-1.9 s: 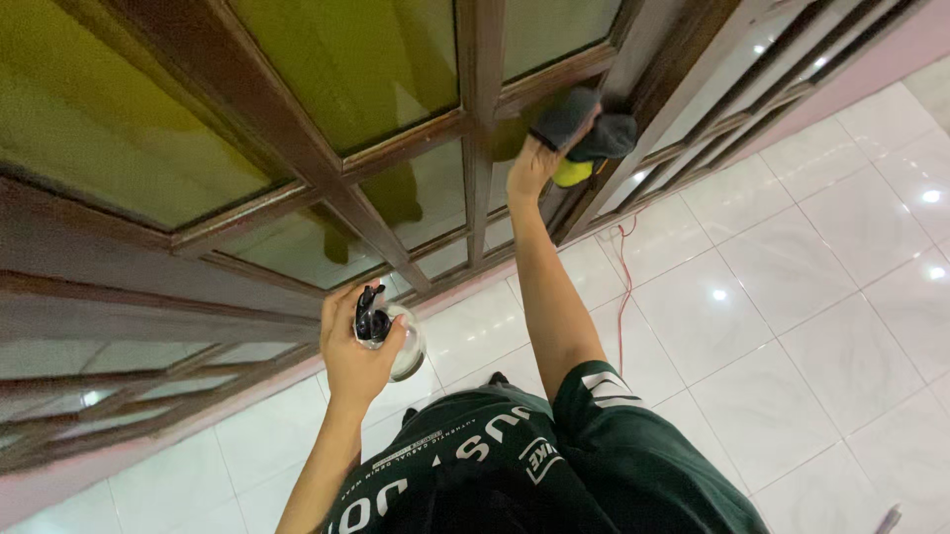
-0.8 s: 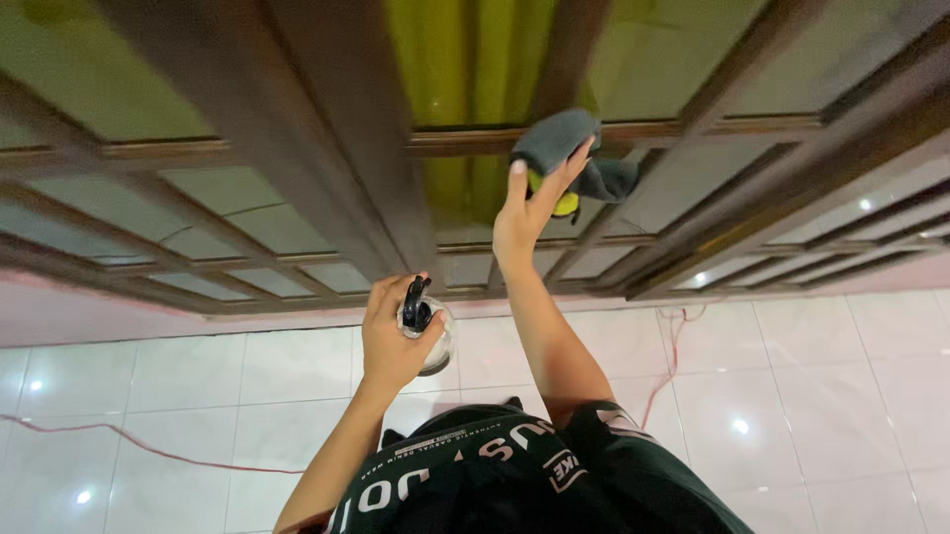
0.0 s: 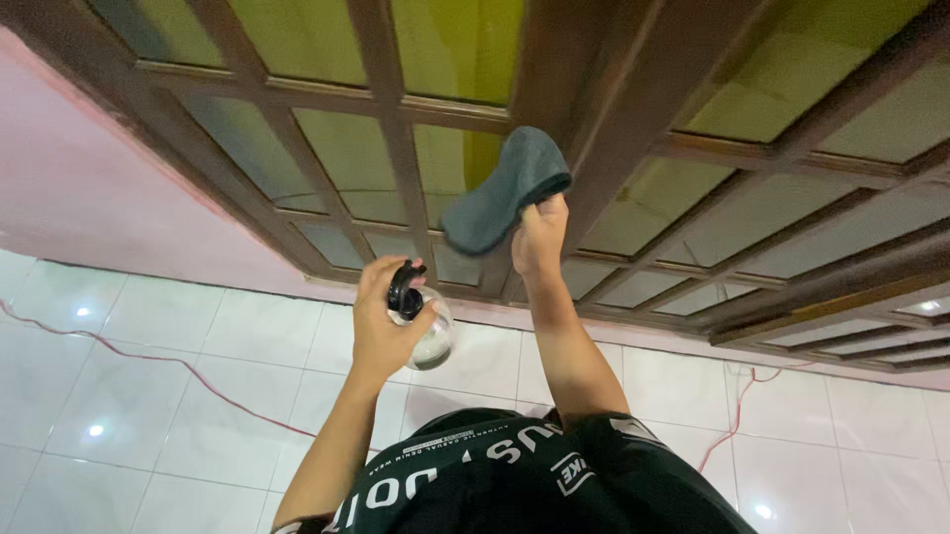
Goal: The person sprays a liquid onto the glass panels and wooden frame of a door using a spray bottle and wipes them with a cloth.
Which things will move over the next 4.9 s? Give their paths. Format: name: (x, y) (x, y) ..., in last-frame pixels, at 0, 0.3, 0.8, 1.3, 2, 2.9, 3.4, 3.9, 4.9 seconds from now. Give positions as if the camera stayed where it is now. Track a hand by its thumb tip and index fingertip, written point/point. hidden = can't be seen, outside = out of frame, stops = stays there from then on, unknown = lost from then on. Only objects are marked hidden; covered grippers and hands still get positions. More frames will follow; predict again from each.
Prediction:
clear spray bottle with black trigger: (422, 322) (445, 330) (475, 341) (454, 343) (371, 322) (411, 323) (416, 318) (431, 305) (422, 237)
gray and yellow cleaning cloth: (509, 188) (518, 235) (556, 268) (562, 265) (492, 267) (496, 276) (544, 259) (534, 296) (568, 253)
left hand: (436, 305)/(418, 265) (461, 315)/(450, 268) (494, 331)/(483, 279) (478, 343)/(480, 287) (396, 324)/(408, 273) (437, 327)/(459, 275) (438, 322)/(468, 256) (460, 303)/(480, 247) (452, 213)/(430, 168)
right hand: (525, 191)/(529, 164) (540, 207)/(521, 189) (604, 224)/(568, 220) (605, 259)/(591, 234) (541, 272)/(551, 253) (518, 247)/(507, 206) (580, 251)/(595, 199) (561, 292)/(564, 257) (572, 279)/(603, 241)

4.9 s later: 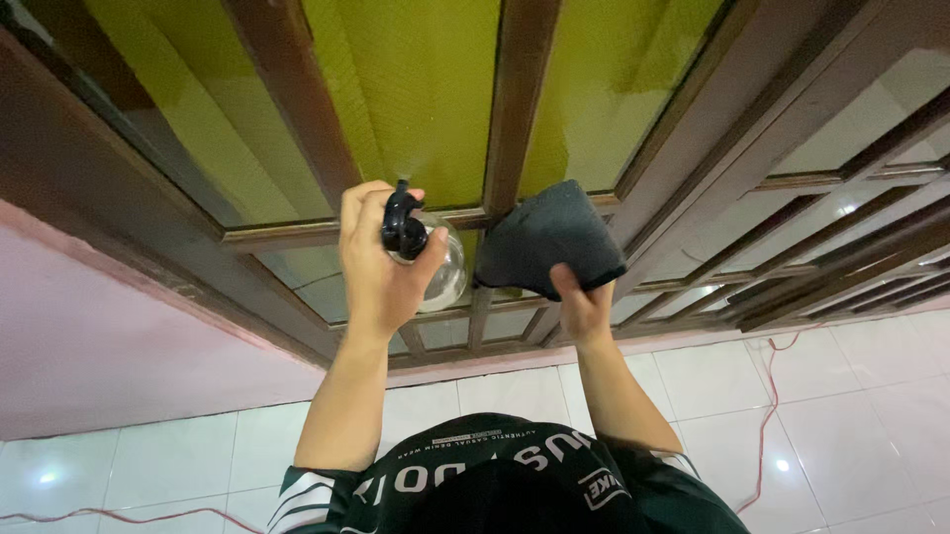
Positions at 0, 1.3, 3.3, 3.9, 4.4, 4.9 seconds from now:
clear spray bottle with black trigger: (423, 257) (439, 232) (442, 287) (435, 288) (438, 291) (444, 291)
gray and yellow cleaning cloth: (549, 243) (533, 213) (550, 5) (583, 25) (619, 87) (504, 220)
left hand: (443, 230)/(416, 197) (459, 207)/(434, 165) (468, 271)/(446, 227) (455, 275)/(437, 233) (460, 279)/(442, 236) (465, 281)/(446, 235)
right hand: (558, 265)/(576, 226) (520, 226)/(548, 189) (474, 18)/outside (486, 26)/outside (567, 87)/(665, 53) (471, 233)/(488, 203)

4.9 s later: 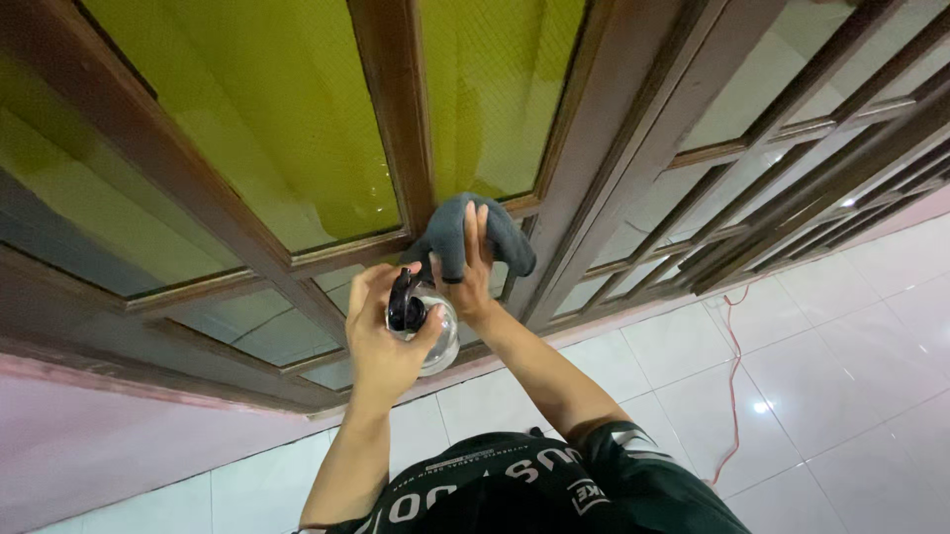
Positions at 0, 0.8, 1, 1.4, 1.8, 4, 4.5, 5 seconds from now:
clear spray bottle with black trigger: (420, 326) (410, 337) (409, 333) (415, 338) (400, 349) (356, 369) stops
gray and yellow cleaning cloth: (471, 237) (571, 133) (599, 104) (558, 119) (424, 53) hidden (424, 161) (510, 54)
left hand: (441, 312)/(413, 269) (429, 322)/(399, 284) (429, 318)/(399, 279) (434, 325)/(406, 285) (422, 334)/(390, 297) (371, 346)/(330, 313) (373, 338)/(334, 307) (378, 343)/(340, 310)

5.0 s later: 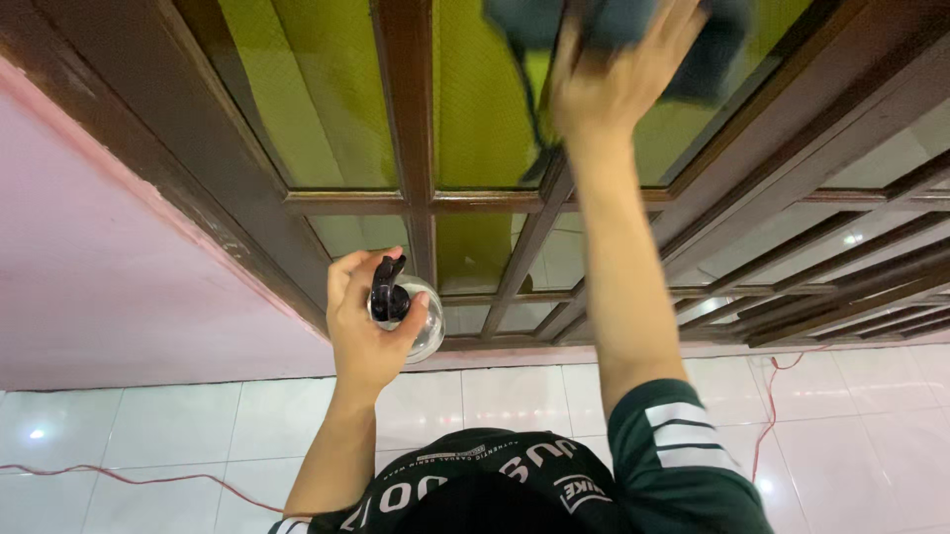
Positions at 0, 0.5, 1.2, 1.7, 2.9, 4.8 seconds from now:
clear spray bottle with black trigger: (402, 311) (406, 313) (409, 311) (413, 316) (433, 335) (370, 325)
gray and yellow cleaning cloth: (616, 33) (484, 210) (585, 147) (773, 49) hidden hidden
left hand: (425, 297)/(397, 257) (428, 296)/(398, 256) (427, 293)/(400, 252) (432, 301)/(406, 260) (450, 313)/(420, 277) (395, 302)/(358, 261)
right hand: (576, 23)/outside (462, 227)/(483, 188) (550, 138)/(645, 116) outside unknown

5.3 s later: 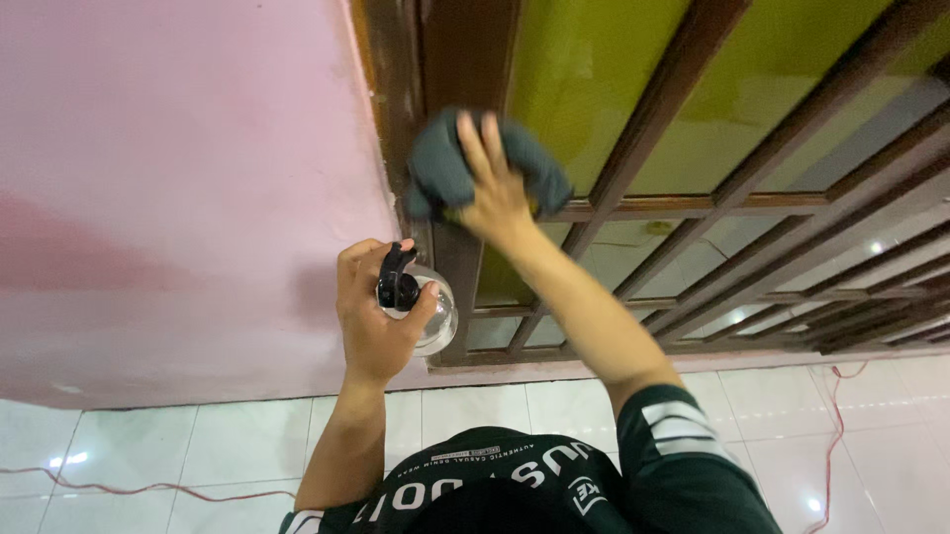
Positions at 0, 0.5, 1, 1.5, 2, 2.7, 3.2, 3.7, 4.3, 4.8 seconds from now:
clear spray bottle with black trigger: (413, 303) (424, 299) (437, 296) (421, 301) (425, 297) (419, 302) (409, 307) (426, 309) (427, 302) (413, 308)
gray and yellow cleaning cloth: (479, 166) (498, 189) (514, 211) (540, 70) (608, 70) (478, 230) (618, 168) (690, 67) (498, 211) (489, 55)
left hand: (434, 288)/(409, 248) (445, 283)/(424, 246) (456, 285)/(438, 245) (438, 289)/(416, 253) (443, 287)/(423, 255) (434, 289)/(412, 252) (423, 294)/(401, 259) (445, 298)/(424, 268) (446, 291)/(425, 256) (429, 294)/(408, 262)

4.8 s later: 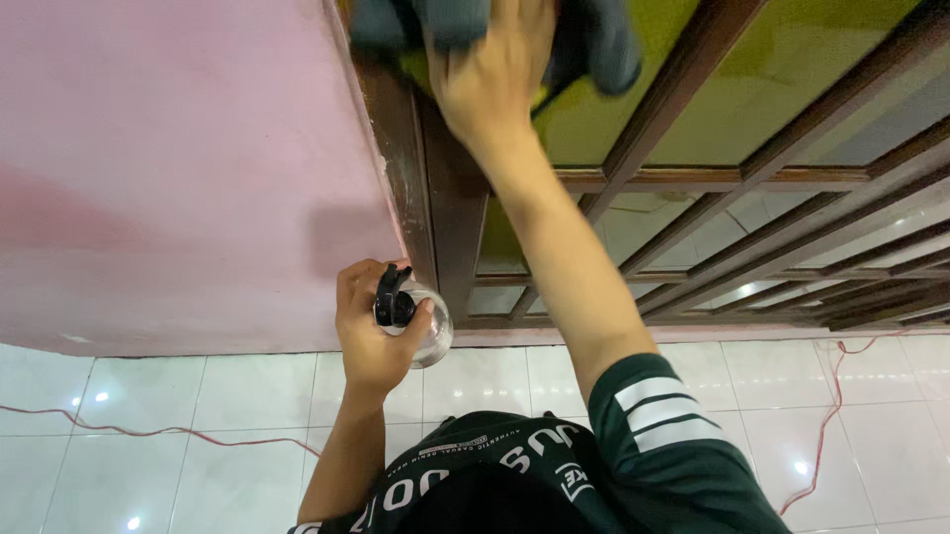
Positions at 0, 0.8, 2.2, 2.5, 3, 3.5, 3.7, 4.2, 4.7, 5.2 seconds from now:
clear spray bottle with black trigger: (410, 319) (412, 321) (476, 316) (487, 317) (495, 315) (500, 310) (507, 309) (512, 307) (520, 309) (520, 310)
gray and yellow cleaning cloth: (497, 33) (529, 197) (591, 224) (589, 256) (593, 247) (618, 225) (587, 255) (590, 206) (552, 264) (670, 199)
left hand: (428, 303)/(405, 269) (430, 305)/(405, 270) (498, 310)/(488, 271) (508, 312)/(501, 271) (516, 311)/(509, 271) (521, 307)/(515, 266) (527, 305)/(521, 264) (531, 304)/(525, 264) (538, 307)/(533, 266) (539, 306)/(534, 266)
right hand: (439, 36)/outside (505, 204)/(524, 185) (574, 216)/(587, 208) (567, 235)/(585, 236) (552, 240)/(588, 222) (570, 227)/(608, 207) (573, 244)/(585, 240) (562, 211)/(576, 199) (546, 250)/(540, 257) (635, 186)/(637, 186)

